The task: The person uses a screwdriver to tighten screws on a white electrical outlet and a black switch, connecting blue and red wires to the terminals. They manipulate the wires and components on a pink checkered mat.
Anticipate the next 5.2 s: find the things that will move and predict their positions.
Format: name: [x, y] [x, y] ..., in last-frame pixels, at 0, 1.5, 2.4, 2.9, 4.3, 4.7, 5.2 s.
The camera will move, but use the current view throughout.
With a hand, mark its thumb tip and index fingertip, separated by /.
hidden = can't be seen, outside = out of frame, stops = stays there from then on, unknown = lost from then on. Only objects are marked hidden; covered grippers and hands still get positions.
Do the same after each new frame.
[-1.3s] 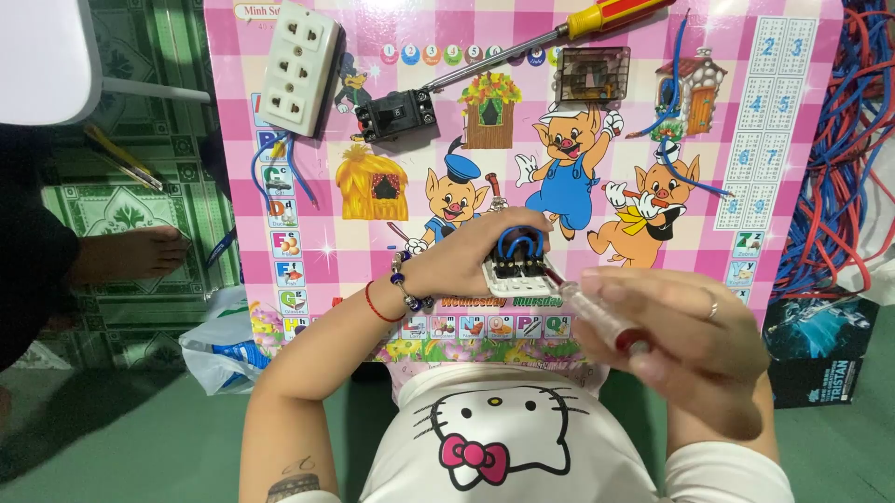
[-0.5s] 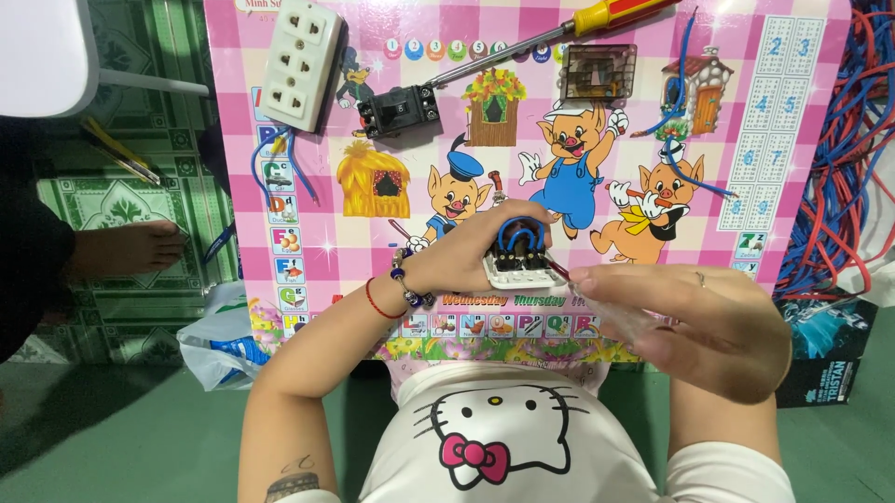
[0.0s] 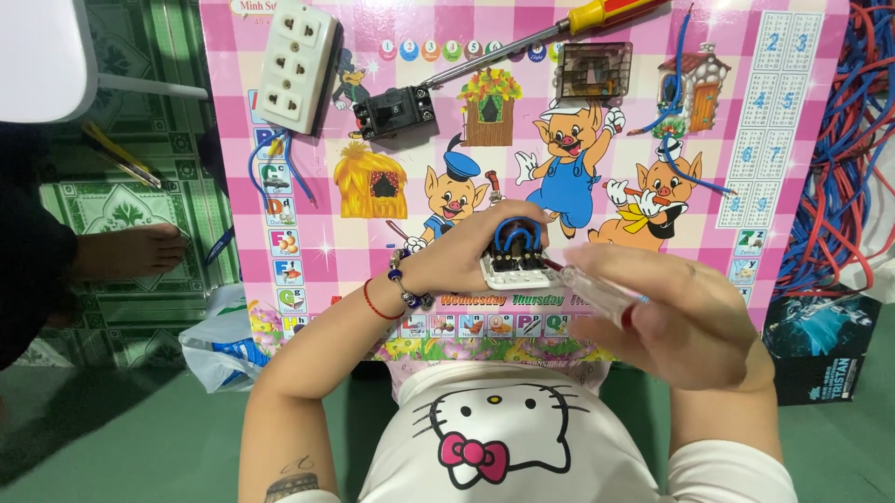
clear tester screwdriver with red shaft: [594, 291] [654, 297] [608, 291] [584, 308] [600, 301] [604, 302] [563, 229]
left hand: [532, 283]/[546, 222] [529, 285]/[544, 222] [530, 287]/[546, 222] [528, 284]/[546, 222] [530, 289]/[546, 222] [530, 286]/[545, 224] [534, 269]/[526, 201]
right hand: [604, 323]/[598, 273] [646, 326]/[655, 282] [579, 299]/[681, 314] [634, 349]/[567, 282] [572, 296]/[648, 327] [598, 317]/[644, 314] [553, 245]/[543, 223]

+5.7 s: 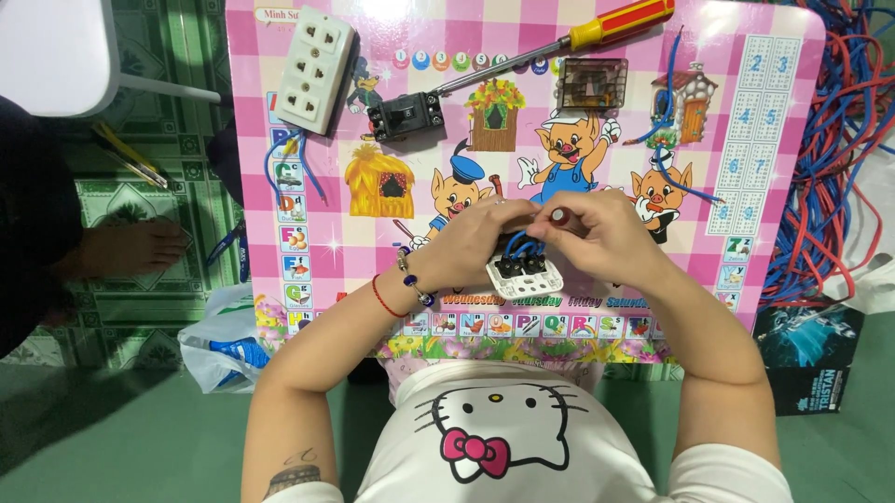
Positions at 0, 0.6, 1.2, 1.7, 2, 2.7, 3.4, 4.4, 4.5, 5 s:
white electrical outlet with blue jumper wires: [523, 263] [524, 234] [518, 231] [519, 228] [519, 228] [519, 228] [519, 228] [493, 215] [482, 205] [431, 141]
clear tester screwdriver with red shaft: [559, 218] [678, 189] [678, 198] [586, 198] [557, 206] stops
black switch: [406, 116] [406, 116] [406, 116] [406, 116] [406, 116] [406, 116] [409, 129] [460, 295] [464, 295] [495, 294]
short blue wire: [681, 186] [681, 186] [681, 186] [681, 186] [681, 186] [681, 186] [681, 186] [681, 186] [681, 186] [661, 213]
left hand: [530, 264]/[533, 212] [525, 269]/[551, 208] [511, 234]/[497, 167] [490, 202]/[488, 153] [498, 206]/[496, 162] [491, 192]/[490, 170] [438, 148]/[403, 106] [456, 311]/[473, 280] [458, 311]/[476, 280] [492, 308]/[507, 277]
right hand: [532, 226]/[539, 234] [647, 168]/[673, 99] [683, 130]/[693, 124] [575, 191]/[606, 189] [645, 143]/[642, 140] [586, 169]/[577, 156] [699, 131]/[690, 124] [505, 250]/[499, 214] [493, 240]/[487, 202] [658, 163]/[686, 149]

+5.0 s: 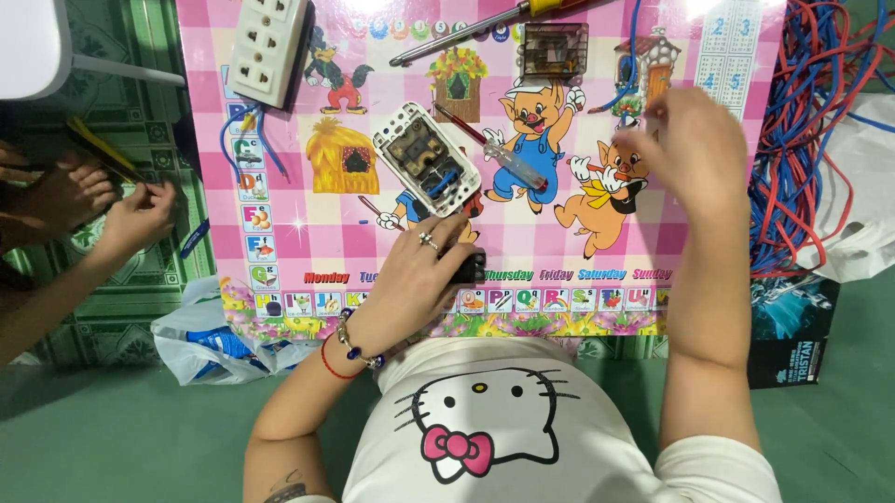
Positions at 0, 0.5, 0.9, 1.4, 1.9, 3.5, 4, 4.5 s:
black switch: [461, 265] [444, 237] [465, 209] [458, 215] stops
yellow and red screwdriver: [519, 10] [519, 10] [519, 10] [519, 10] [519, 10] [519, 10] [526, 4] [718, 207]
short blue wire: [629, 186] [607, 205] [558, 208] [535, 215] [531, 218] [517, 254] stops
left hand: [459, 280]/[472, 246] [440, 252]/[454, 221] [475, 228]/[478, 193] [472, 227]/[476, 199] [470, 232]/[473, 205] [470, 236]/[476, 206] [476, 239]/[478, 203] [478, 236]/[479, 203]
right hand: [622, 127]/[649, 111] [588, 207]/[572, 199] [544, 197]/[538, 199] [526, 208]/[523, 212] [521, 216]/[519, 215] [553, 171]/[547, 170] [629, 6]/[628, 9] [831, 255]/[789, 204]

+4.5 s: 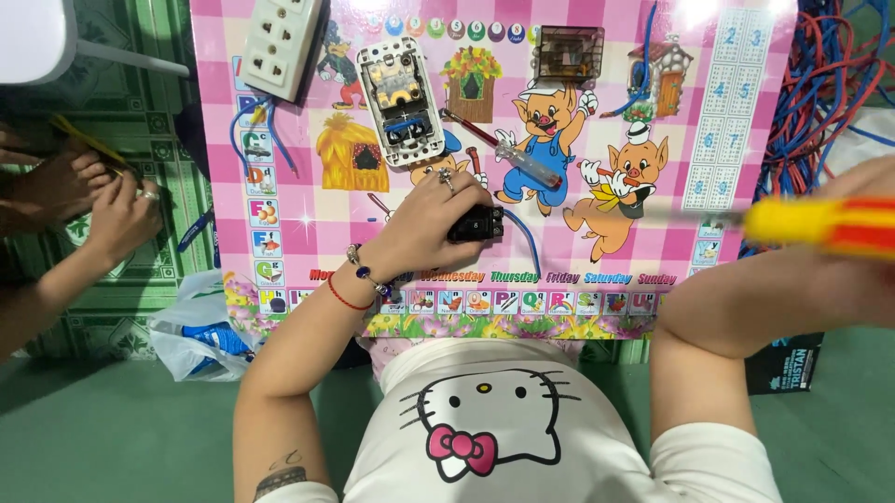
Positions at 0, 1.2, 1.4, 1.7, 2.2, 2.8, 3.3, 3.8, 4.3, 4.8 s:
yellow and red screwdriver: [741, 219] [561, 244] [551, 240] [558, 234] [557, 242] [559, 248] [554, 241] [550, 252] [553, 255] [551, 242]
right hand: [848, 270]/[804, 218] [577, 283]/[587, 245] [551, 298]/[555, 234] [546, 272]/[574, 240] [558, 301]/[611, 249] [555, 281]/[607, 272] [573, 286]/[606, 262] [585, 298]/[595, 242] [547, 304]/[596, 273] [537, 286]/[585, 260]

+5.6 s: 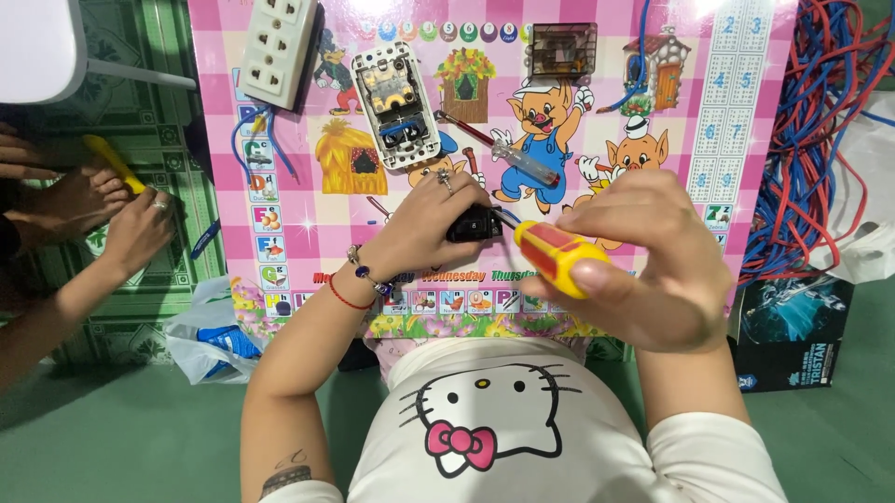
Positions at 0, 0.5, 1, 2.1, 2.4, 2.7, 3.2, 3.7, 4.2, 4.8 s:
yellow and red screwdriver: [537, 243] [536, 240] [533, 248] [539, 240] [546, 234] [545, 243] [537, 248] [533, 260] [523, 254] [561, 254]
right hand: [539, 278]/[568, 255] [515, 275]/[570, 252] [552, 290]/[556, 239] [538, 255]/[558, 259] [527, 264]/[577, 251] [565, 270]/[580, 282] [544, 273]/[553, 245] [512, 292]/[554, 298] [499, 280]/[539, 285] [554, 320]/[532, 267]

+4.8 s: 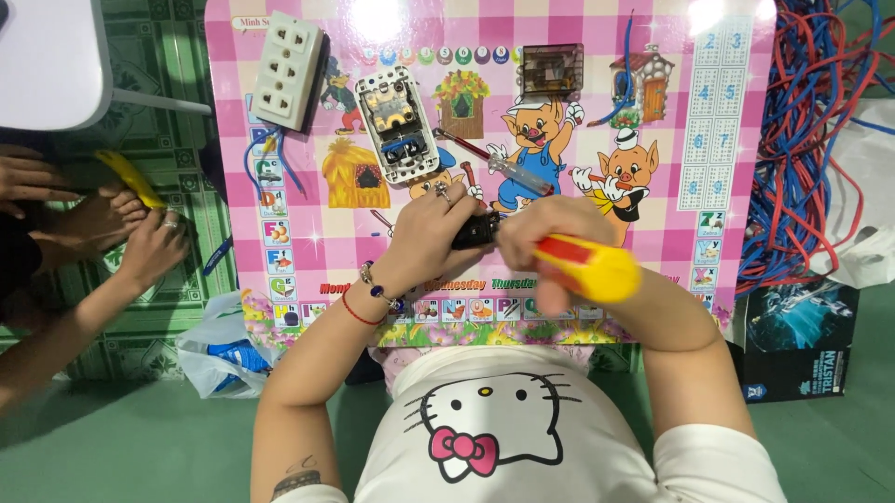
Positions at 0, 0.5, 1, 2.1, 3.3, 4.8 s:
yellow and red screwdriver: [552, 253] [765, 108] [671, 117] [662, 129] stops
blue wire with bent end: [628, 78] [628, 78] [628, 78] [531, 241] [542, 239] [518, 228]
right hand: [547, 315]/[525, 266] [769, 86]/[800, 56] [657, 75]/[698, 57] [531, 251]/[522, 243] [534, 237]/[535, 238] [520, 234]/[517, 235]

